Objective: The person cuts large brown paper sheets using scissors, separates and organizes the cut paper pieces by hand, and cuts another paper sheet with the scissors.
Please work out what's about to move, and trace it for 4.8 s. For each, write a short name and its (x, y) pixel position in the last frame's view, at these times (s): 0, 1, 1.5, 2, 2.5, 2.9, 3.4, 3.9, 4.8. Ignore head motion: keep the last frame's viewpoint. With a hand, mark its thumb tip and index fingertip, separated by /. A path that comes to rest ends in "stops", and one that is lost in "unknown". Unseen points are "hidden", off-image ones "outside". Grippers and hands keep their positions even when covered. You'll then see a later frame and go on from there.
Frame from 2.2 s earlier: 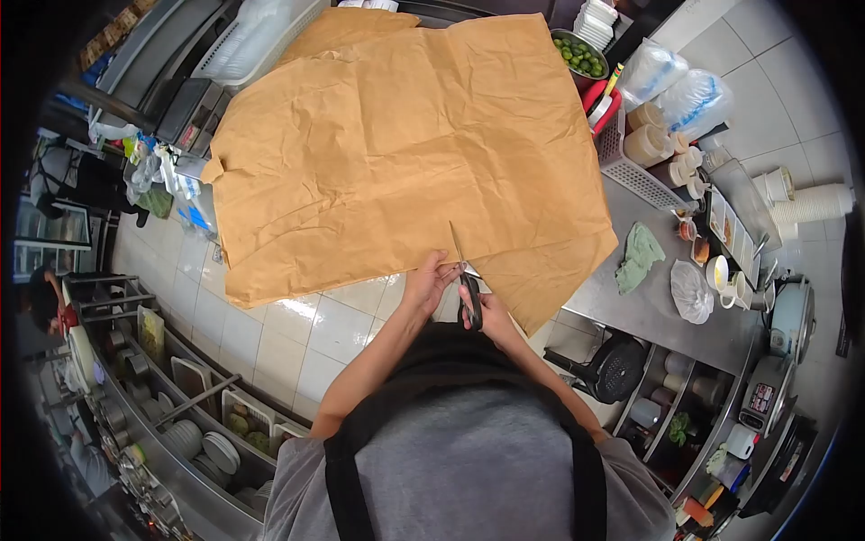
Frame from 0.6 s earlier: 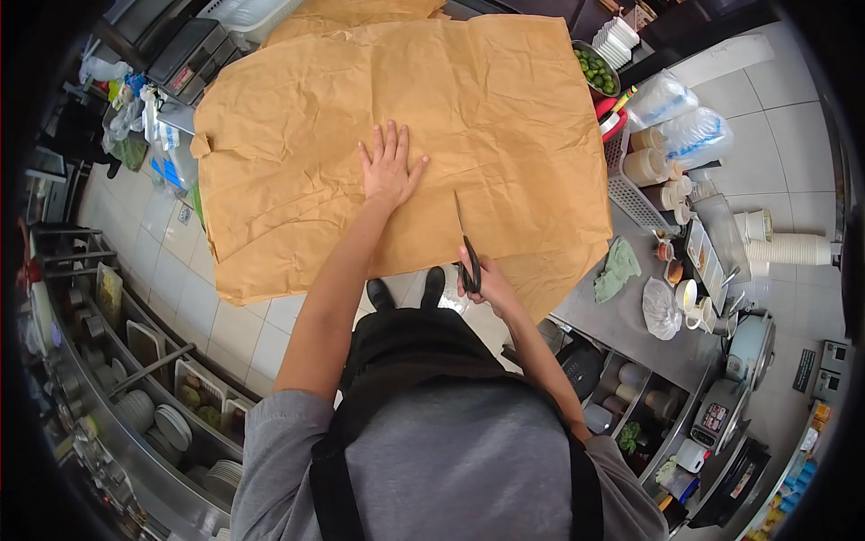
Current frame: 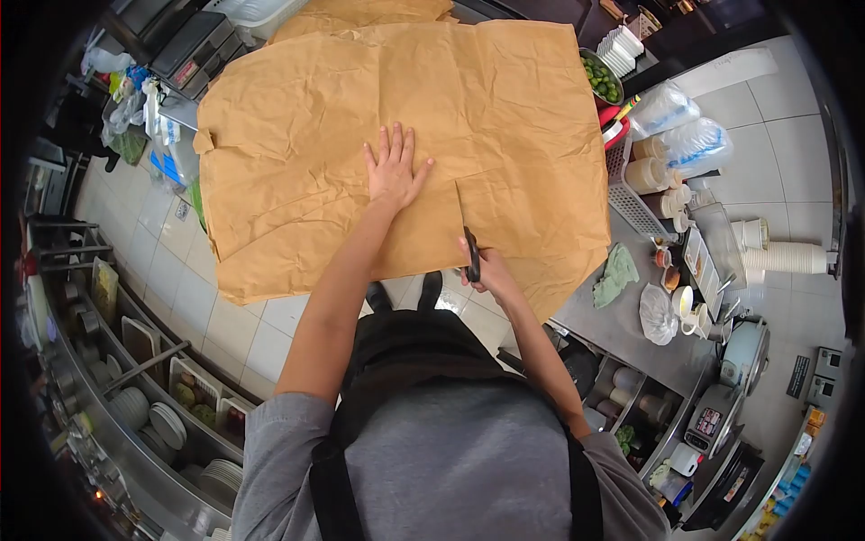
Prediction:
black-handled scissors: (469, 238) (469, 226) (466, 226) (465, 211) (467, 192) (463, 192) (466, 196) (461, 173) (466, 130)
large brown paper sheet: hidden (409, 150) (404, 156) (400, 162) (399, 167) (403, 161) (409, 161) (412, 148) (416, 123)
right hand: (461, 237)/(465, 265) (462, 226)/(469, 261) (460, 225)/(470, 258) (459, 211)/(466, 245) (462, 197)/(468, 230) (459, 197)/(471, 225) (466, 203)/(471, 228) (460, 188)/(469, 211) (461, 139)/(475, 164)

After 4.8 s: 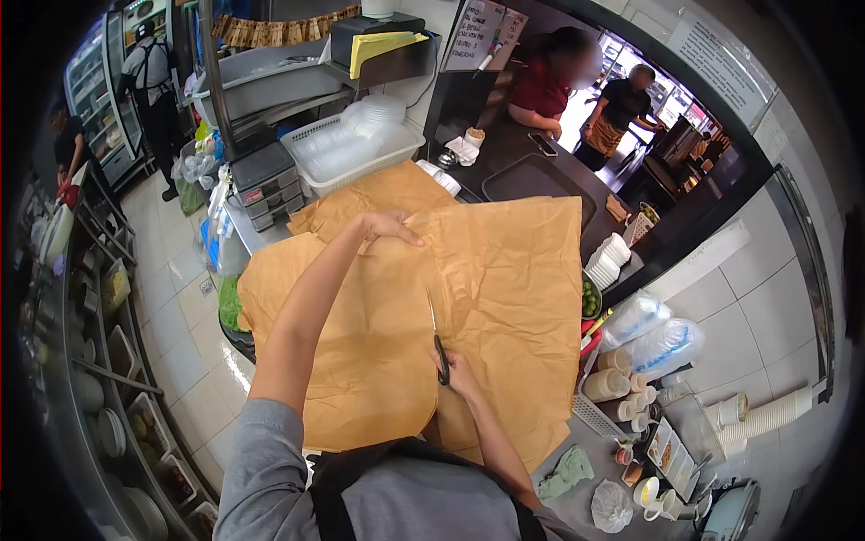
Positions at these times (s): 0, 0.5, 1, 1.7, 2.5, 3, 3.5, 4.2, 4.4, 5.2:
black-handled scissors: (438, 342) (436, 338) (432, 325) (429, 301) (429, 278) (452, 278) (561, 280) (453, 254) (441, 250) (466, 260)
large brown paper sheet: (406, 325) (407, 332) (400, 342) (384, 347) (359, 348) (353, 337) (419, 242) (401, 272) (405, 264) (389, 267)
left hand: (421, 246)/(428, 237) (411, 253)/(420, 246) (410, 253)/(411, 249) (415, 259)/(414, 256) (422, 252)/(421, 254) (424, 244)/(409, 247) (348, 164)/(346, 130) (347, 306)/(345, 312) (341, 307)/(343, 310) (300, 245)/(302, 254)
right hand: (432, 349)/(439, 370) (431, 346)/(436, 363) (424, 333)/(433, 352) (420, 308)/(428, 329) (419, 285)/(421, 301) (421, 287)/(428, 297) (529, 269)/(542, 267) (449, 258)/(461, 253) (440, 267)/(463, 259) (453, 276)/(478, 271)

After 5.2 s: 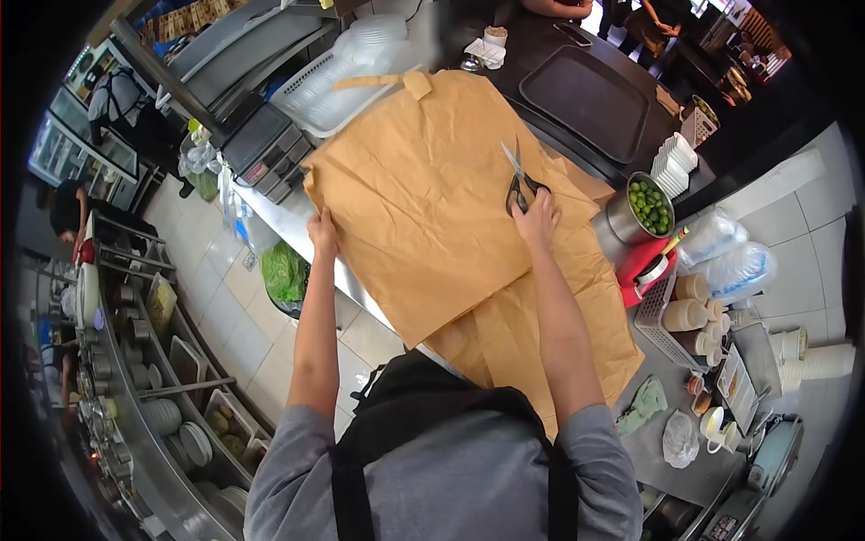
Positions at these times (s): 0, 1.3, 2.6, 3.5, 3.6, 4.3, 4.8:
black-handled scissors: (520, 180) (555, 175) (614, 294) (534, 204) (535, 200) (518, 134) (499, 97)
large brown paper sheet: (432, 200) (446, 195) (470, 218) (463, 219) (469, 214) (471, 215) (464, 204)
small brown paper strip: (392, 81) (392, 81) (392, 81) hidden hidden (455, 92) (452, 102)
left hand: (325, 206)/(330, 213) (342, 181)/(313, 171) (360, 216)/(347, 192) (452, 126)/(463, 103) (478, 112)/(498, 93) (465, 92)/(459, 96) (467, 91)/(469, 99)
right hand: (510, 201)/(536, 191) (524, 203)/(552, 192) (592, 284)/(619, 282) (525, 242)/(550, 228) (526, 242)/(550, 228) (497, 158)/(470, 186) (476, 115)/(457, 152)

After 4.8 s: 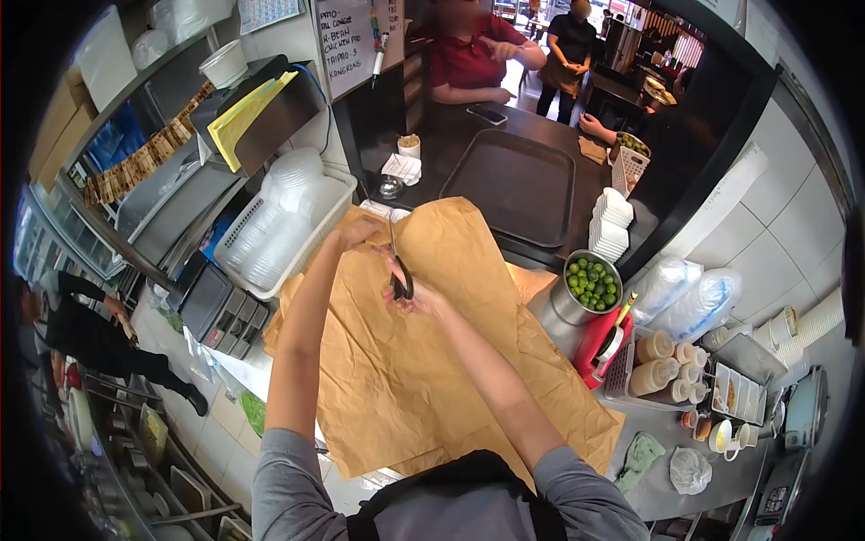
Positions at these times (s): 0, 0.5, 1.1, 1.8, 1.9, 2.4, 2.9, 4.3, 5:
black-handled scissors: (397, 262) (399, 262) (403, 260) (442, 325) stops
small brown paper strip: (374, 241) (373, 249) (369, 247) (332, 173) (328, 171) (351, 346) (407, 445) (403, 491) (414, 496)
left hand: (384, 228)/(389, 235) (381, 234)/(390, 241) (379, 233)/(389, 240) (346, 171)/(347, 162) (340, 164)/(340, 154) (411, 276)/(413, 264) (420, 379)/(414, 387) (419, 429)/(416, 425) (424, 437)/(418, 431)
right hand: (394, 260)/(387, 296) (399, 259)/(391, 295) (395, 261)/(410, 291) (441, 336)/(461, 330) (454, 340)/(472, 335) (462, 307)/(462, 308) (468, 353)/(459, 360) (423, 424)/(419, 396) (441, 402)/(445, 415)

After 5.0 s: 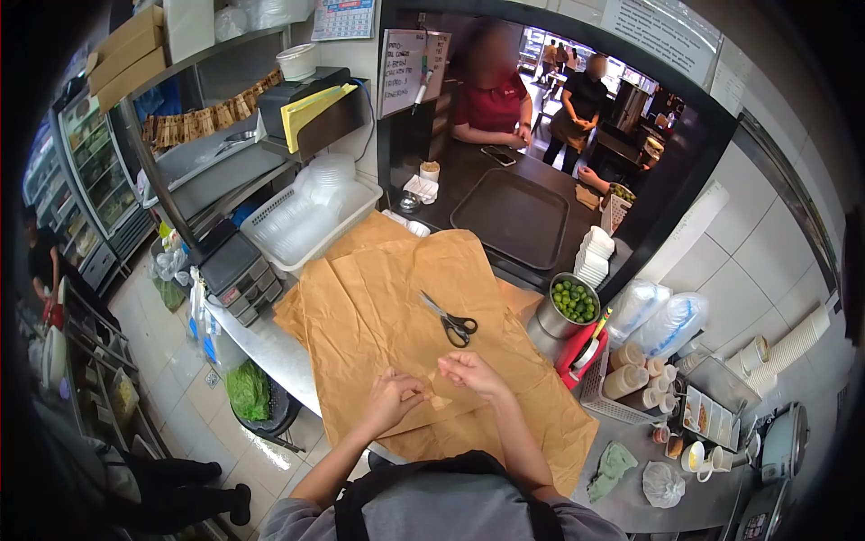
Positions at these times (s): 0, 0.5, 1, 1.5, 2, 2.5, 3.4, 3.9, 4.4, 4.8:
small brown paper strip: (434, 385) (409, 400) (417, 412) (400, 392) (410, 425) (387, 455) (306, 500) (204, 503) (173, 450) (190, 367)
left hand: (423, 394)/(418, 389) (405, 399)/(405, 397) (413, 424)/(413, 420) (395, 390)/(400, 386) (407, 434)/(412, 427) (389, 456)/(384, 446) (302, 505)/(301, 502) (204, 508)/(202, 502) (174, 454)/(175, 446) (185, 364)/(187, 363)
right hand: (442, 362)/(444, 375) (425, 398)/(424, 408) (435, 391)/(438, 404) (416, 412)/(408, 408) (424, 421)/(420, 418) (399, 464)/(392, 454) (665, 342)/(687, 365) (148, 411)/(140, 408) (127, 200)/(120, 173) (149, 172)/(139, 159)

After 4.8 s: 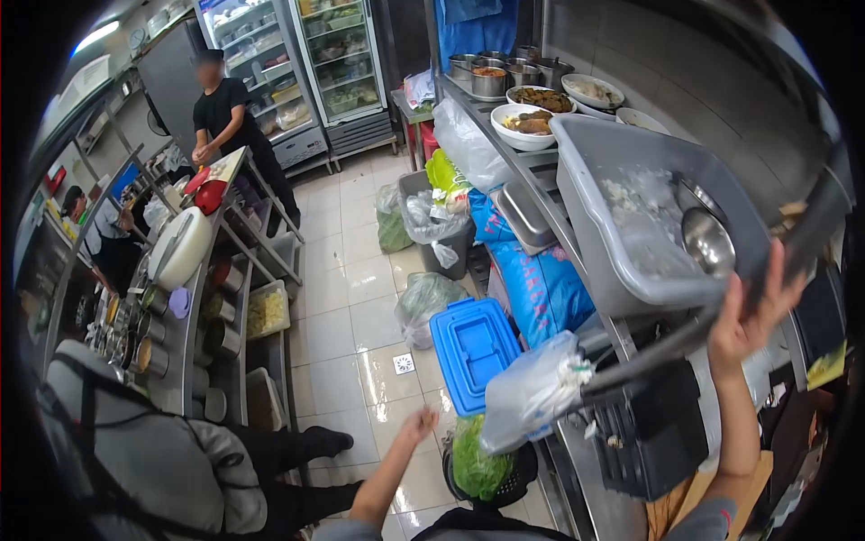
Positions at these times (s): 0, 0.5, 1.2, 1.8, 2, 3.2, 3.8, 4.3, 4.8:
large brown paper sheet: (703, 494) (703, 494) (703, 494) (703, 494) (687, 518) (688, 523) (689, 519) (687, 519) (680, 515)
left hand: (424, 408)/(428, 407) (444, 292)/(432, 293) (450, 529)/(453, 520) outside outside outside outside outside outside
right hand: (741, 278)/(772, 247) (748, 295)/(785, 267) unknown

